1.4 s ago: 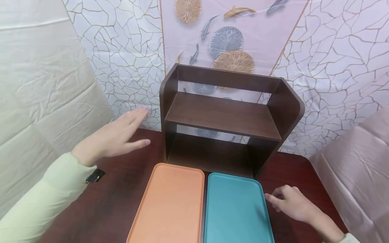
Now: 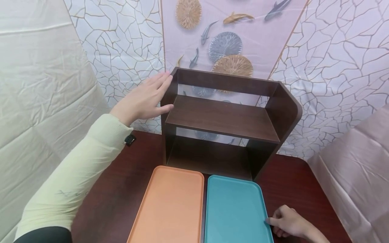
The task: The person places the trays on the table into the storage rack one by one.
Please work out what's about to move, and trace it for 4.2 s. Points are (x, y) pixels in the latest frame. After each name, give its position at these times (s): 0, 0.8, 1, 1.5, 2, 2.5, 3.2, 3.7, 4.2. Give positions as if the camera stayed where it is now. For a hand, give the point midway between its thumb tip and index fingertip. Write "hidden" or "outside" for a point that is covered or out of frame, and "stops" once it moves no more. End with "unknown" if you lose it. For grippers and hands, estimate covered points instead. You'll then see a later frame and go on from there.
teal tray: (237, 214) (236, 214) (236, 214) (238, 213) (239, 214) (241, 211) (237, 204) (233, 196) (229, 185)
right hand: (273, 223) (270, 223) (271, 222) (269, 222) (268, 221) (269, 216) (269, 206) unknown

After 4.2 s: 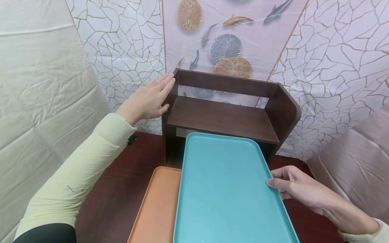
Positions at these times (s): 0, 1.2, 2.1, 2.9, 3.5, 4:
teal tray: (229, 185) (210, 141) (203, 121) (200, 119) stops
right hand: (265, 181) (242, 135) (235, 119) (230, 118) (231, 120) (233, 120)

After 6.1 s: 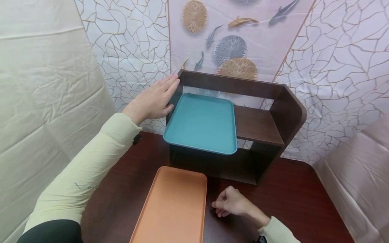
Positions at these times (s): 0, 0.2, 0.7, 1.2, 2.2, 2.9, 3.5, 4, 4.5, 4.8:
orange tray: (174, 207) (174, 207) (174, 207) (177, 207) (189, 206) (201, 194) (200, 177) (198, 172) (197, 168) (195, 166)
right hand: (217, 206) (213, 209) (206, 212) (209, 212) (220, 210) (230, 190) (228, 174) (225, 165) (224, 157) (223, 157)

